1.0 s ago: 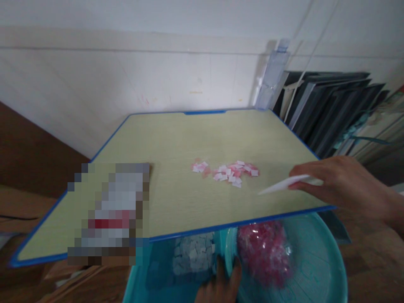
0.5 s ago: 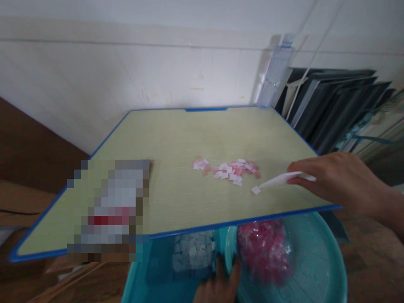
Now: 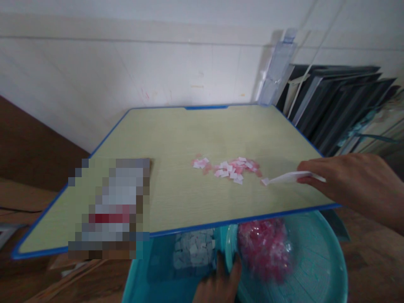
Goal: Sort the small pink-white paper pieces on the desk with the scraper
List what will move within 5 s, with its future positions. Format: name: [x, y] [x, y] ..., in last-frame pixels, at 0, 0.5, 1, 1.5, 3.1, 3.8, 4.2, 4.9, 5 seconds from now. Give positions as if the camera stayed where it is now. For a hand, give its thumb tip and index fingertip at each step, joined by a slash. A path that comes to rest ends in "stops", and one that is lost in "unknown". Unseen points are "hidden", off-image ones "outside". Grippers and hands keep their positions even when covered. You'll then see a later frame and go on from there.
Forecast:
white plastic scraper: [295, 177] [307, 178] [313, 179] [301, 169] [261, 166] [269, 189] [253, 199] [249, 196] [258, 187]
right hand: [303, 175]/[302, 176] [317, 176]/[313, 176] [321, 178]/[317, 176] [310, 169]/[311, 167] [271, 164]/[270, 168] [281, 190]/[273, 189] [267, 196]/[267, 201] [272, 194]/[265, 202] [281, 190]/[268, 194]

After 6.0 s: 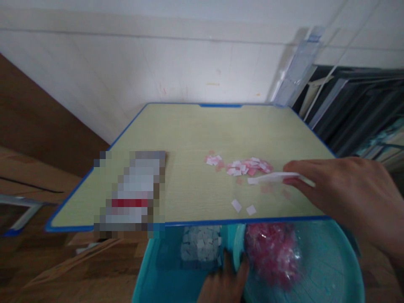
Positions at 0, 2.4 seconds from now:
white plastic scraper: [280, 177] [221, 186]
pile of pink-white paper pieces: [246, 167] [236, 164]
left hand: [220, 282]/[244, 257] [230, 286]/[245, 257]
right hand: [288, 180]/[283, 181] [232, 188]/[231, 180]

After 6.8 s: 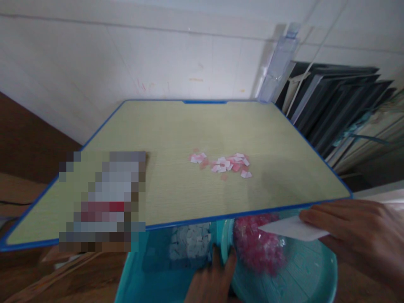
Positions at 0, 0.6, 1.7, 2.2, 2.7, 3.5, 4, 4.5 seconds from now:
white plastic scraper: [293, 228] [288, 237] [283, 180] [284, 181] [271, 175] [281, 177] [255, 187] [256, 184]
right hand: [323, 221]/[316, 237] [325, 236]/[305, 241] [287, 179]/[288, 179] [292, 181]/[291, 185] [282, 177]/[282, 176] [289, 180]/[288, 182] [272, 182]/[272, 192] unknown

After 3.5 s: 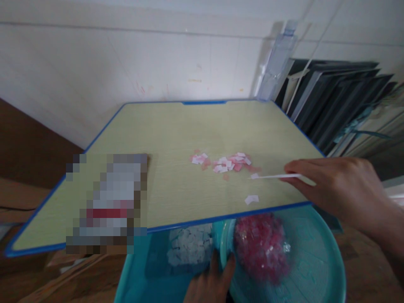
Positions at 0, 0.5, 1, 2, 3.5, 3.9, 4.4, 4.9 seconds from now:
white plastic scraper: [283, 176] [257, 186] [258, 184] [260, 179] [246, 187] [227, 192] [226, 185] [232, 183]
left hand: [214, 295]/[232, 257] [216, 300]/[232, 257] outside/[233, 257] outside/[234, 257] outside/[234, 259] outside/[235, 258] outside/[235, 257] [227, 296]/[235, 258]
right hand: [291, 178]/[289, 181] [273, 181]/[274, 191] unknown

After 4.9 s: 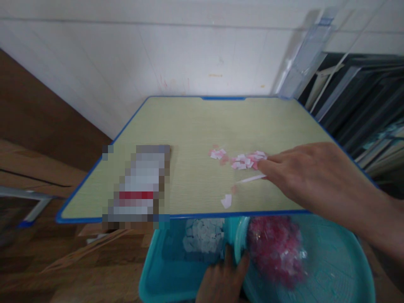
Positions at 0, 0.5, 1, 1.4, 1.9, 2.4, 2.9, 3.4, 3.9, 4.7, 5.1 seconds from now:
white plastic scraper: [254, 179] [253, 184] [228, 204] [262, 161] [281, 179] [296, 159] [300, 162] [300, 173] [297, 173] [281, 179] [268, 179]
left hand: [237, 289]/[246, 254] [234, 287]/[245, 254] [236, 289]/[247, 254] [227, 282]/[245, 253] [228, 269]/[244, 253] unknown
right hand: [275, 174]/[264, 177] [274, 182]/[261, 179] [250, 204]/[247, 211] [275, 165]/[271, 162] [289, 171]/[284, 174] [308, 156]/[301, 160] [311, 159]/[303, 161] [311, 169]/[306, 173] [307, 170]/[304, 176] [293, 176]/[289, 177] [279, 174]/[278, 177]

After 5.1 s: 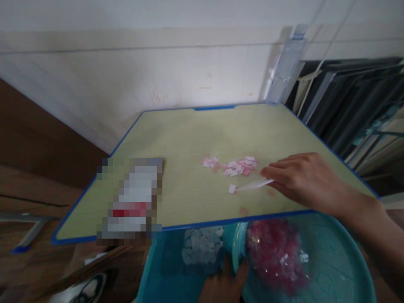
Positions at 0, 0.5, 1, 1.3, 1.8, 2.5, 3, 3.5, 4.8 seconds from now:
white plastic scraper: [258, 184] [244, 181] [246, 179] [235, 189] [223, 220] [249, 174] [243, 170] [243, 167] [230, 163]
pile of pink-white paper pieces: [237, 167] [236, 168] [235, 169] [234, 168] [235, 168] [237, 167] [235, 166] [233, 167] [211, 165]
left hand: [226, 290]/[244, 261] [228, 289]/[244, 262] [229, 291]/[246, 261] [228, 281]/[245, 262] [230, 292]/[246, 261] [228, 286]/[247, 261] [230, 291]/[247, 261] [226, 284]/[246, 261] [233, 293]/[246, 261]
right hand: [268, 179]/[267, 181] [251, 177]/[252, 178] [255, 173]/[256, 176] [245, 182]/[251, 189] [244, 206]/[248, 221] [255, 170]/[254, 170] [250, 170]/[255, 172] [256, 166]/[262, 169] [243, 164]/[245, 161]

